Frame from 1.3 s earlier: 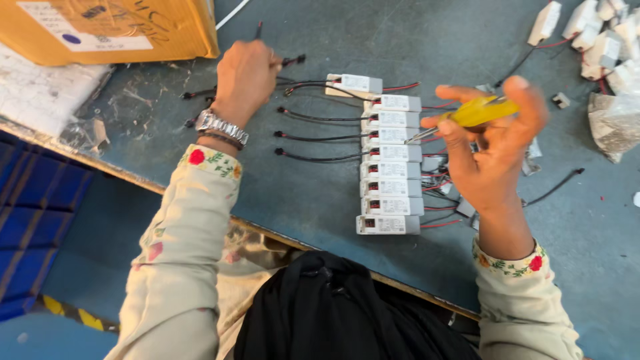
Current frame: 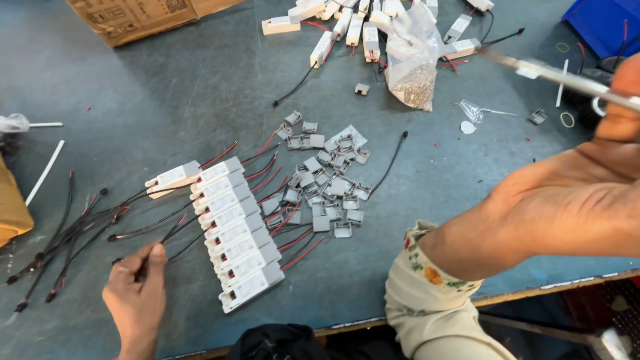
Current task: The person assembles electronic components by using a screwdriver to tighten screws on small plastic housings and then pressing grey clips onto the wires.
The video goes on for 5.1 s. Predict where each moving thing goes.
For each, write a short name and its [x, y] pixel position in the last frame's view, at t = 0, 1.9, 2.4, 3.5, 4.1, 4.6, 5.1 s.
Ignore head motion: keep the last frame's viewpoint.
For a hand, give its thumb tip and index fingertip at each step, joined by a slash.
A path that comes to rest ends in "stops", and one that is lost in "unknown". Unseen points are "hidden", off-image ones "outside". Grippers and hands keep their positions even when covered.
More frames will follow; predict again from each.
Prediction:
yellow-handled screwdriver: [610, 97] outside [309, 198] [268, 241] [180, 239] [200, 221] [185, 230]
black connector cable: [163, 240] [152, 278] [151, 278] [159, 281] stops
left hand: [156, 253]/[155, 246] [195, 254]/[194, 248] [197, 257]/[198, 250] [204, 264]/[200, 270] [202, 270]/[198, 270] stops
right hand: outside/[613, 125] [307, 18]/[315, 14] [305, 193]/[304, 156] [281, 247]/[284, 218] [202, 241]/[159, 212] [219, 226]/[181, 195] [199, 229]/[168, 207]

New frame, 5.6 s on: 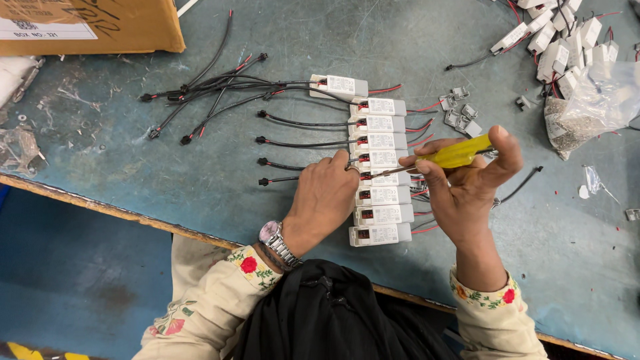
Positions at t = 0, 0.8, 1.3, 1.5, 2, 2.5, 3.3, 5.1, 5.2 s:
yellow-handled screwdriver: [435, 161] [427, 167] [448, 166] [451, 166] [459, 181] [536, 80] [504, 192] hidden outside
black connector cable: [302, 177] [306, 177] [304, 183] [303, 184] [314, 187] [310, 182] stops
left hand: [344, 187]/[344, 186] [352, 184]/[350, 183] [355, 179]/[350, 180] [353, 180]/[348, 180] [363, 179]/[359, 169] unknown
right hand: [421, 162]/[483, 138] [409, 166]/[463, 145] [432, 163]/[496, 145] [434, 163]/[501, 144] [441, 180]/[508, 159] [502, 93]/[634, 61] [495, 189]/[580, 180] unknown

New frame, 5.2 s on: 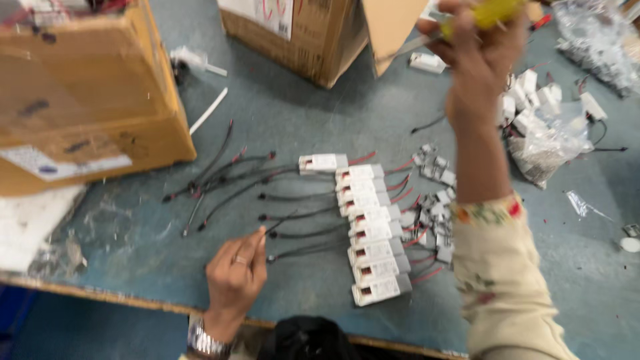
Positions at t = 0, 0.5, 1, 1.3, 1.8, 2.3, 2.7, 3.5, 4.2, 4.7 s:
yellow-handled screwdriver: [460, 26] [497, 251] [479, 255] [462, 257] [444, 253] [436, 255] [431, 253] [416, 251] [411, 245] [396, 259]
black connector cable: [266, 232] [322, 267] [318, 269] [314, 269] [310, 271] [310, 274] [306, 275] [299, 274] stops
left hand: [263, 237]/[264, 227] [351, 254]/[348, 246] [344, 259]/[343, 252] [341, 259]/[338, 260] [338, 269]/[334, 274] [339, 269]/[336, 272] [341, 276]/[340, 274] [336, 272]/[335, 271] stops
right hand: [460, 13]/[469, 3] [494, 248]/[513, 224] [475, 255]/[505, 232] [457, 258]/[486, 234] [434, 252]/[493, 230] [425, 254]/[484, 231] [420, 254]/[492, 237] [407, 252]/[466, 235] [403, 246]/[457, 228] [386, 255]/[425, 245]

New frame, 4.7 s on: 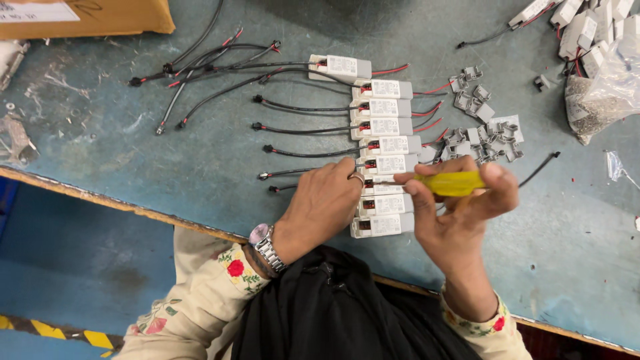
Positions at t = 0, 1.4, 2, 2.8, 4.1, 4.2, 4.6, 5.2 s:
yellow-handled screwdriver: [428, 184] [505, 201] [521, 218] [509, 227] [484, 206] [471, 201] [455, 195] [438, 206]
black connector cable: [226, 66] [226, 66] [238, 55] [301, 153] [316, 210] [315, 210] stops
left hand: [351, 192]/[348, 191] [257, 92]/[253, 87] [288, 57]/[281, 47] [331, 150]/[322, 148] [346, 213]/[345, 215] stops
right hand: [413, 179]/[477, 169] [484, 196]/[591, 200] [507, 215]/[625, 220] [499, 222]/[612, 226] [466, 208]/[576, 210] [453, 200]/[558, 198] [436, 197]/[529, 182] [416, 200]/[488, 191]

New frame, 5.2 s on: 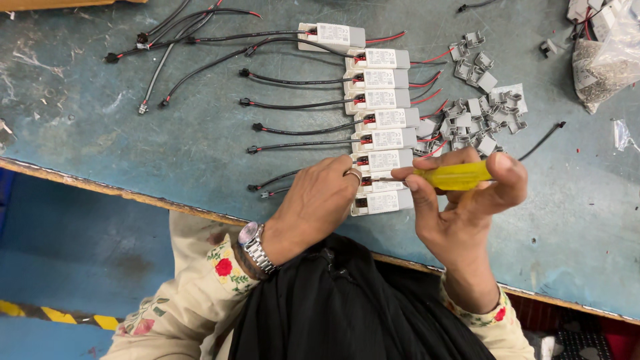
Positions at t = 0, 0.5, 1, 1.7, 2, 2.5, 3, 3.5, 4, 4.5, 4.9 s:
yellow-handled screwdriver: [435, 178] [467, 170] [459, 180] [470, 180] [477, 181] [509, 192] [510, 196] [511, 192] [440, 220] [430, 218] [443, 205]
black connector cable: [306, 184] [305, 186] [306, 192] [312, 199] stops
black connector cable: [200, 14] [200, 14] [200, 14] [203, 12] [207, 6] [305, 160] [313, 202] [313, 206] [335, 224] [330, 224] [319, 223]
left hand: [344, 190]/[344, 187] [357, 185]/[346, 184] [359, 187]/[351, 185] [228, 8]/[231, 1] outside [350, 147]/[350, 138] [353, 203]/[349, 198] [355, 202]/[351, 197] [375, 229]/[369, 221] [364, 232]/[360, 223] [356, 224]/[350, 223]
right hand: [413, 173]/[487, 159] [443, 167]/[532, 154] [434, 180]/[522, 157] [443, 179]/[533, 160] [453, 180]/[551, 163] [498, 192]/[620, 186] [503, 203]/[602, 197] [502, 199]/[602, 188] [400, 220]/[410, 174] [388, 219]/[416, 168] [403, 198]/[440, 159]

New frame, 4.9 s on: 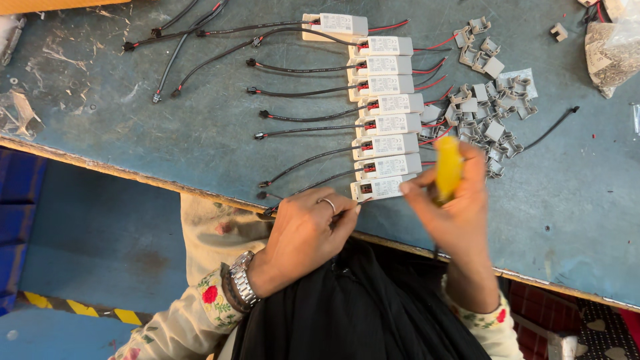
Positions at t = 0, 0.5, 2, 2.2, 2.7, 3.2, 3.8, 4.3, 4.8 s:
yellow-handled screwdriver: [444, 192] [462, 179] [452, 181] [447, 184] [440, 186] [433, 184] [424, 195] [427, 192] [429, 195]
black connector cable: [318, 208] [306, 196] stops
left hand: [355, 210]/[349, 209] [348, 193]/[343, 193] [345, 198]/[340, 203] [344, 197]/[343, 196] [345, 198]/[340, 201] [346, 196]/[340, 199] [348, 191]/[343, 193] [351, 195]/[347, 195] [355, 191]/[351, 190]
right hand: [404, 185]/[441, 146] [467, 170]/[502, 126] [439, 190]/[529, 162] [428, 195]/[509, 158] [424, 193]/[506, 163] [419, 190]/[493, 161] [406, 201]/[432, 185] [409, 195]/[465, 190] [412, 198]/[469, 191]

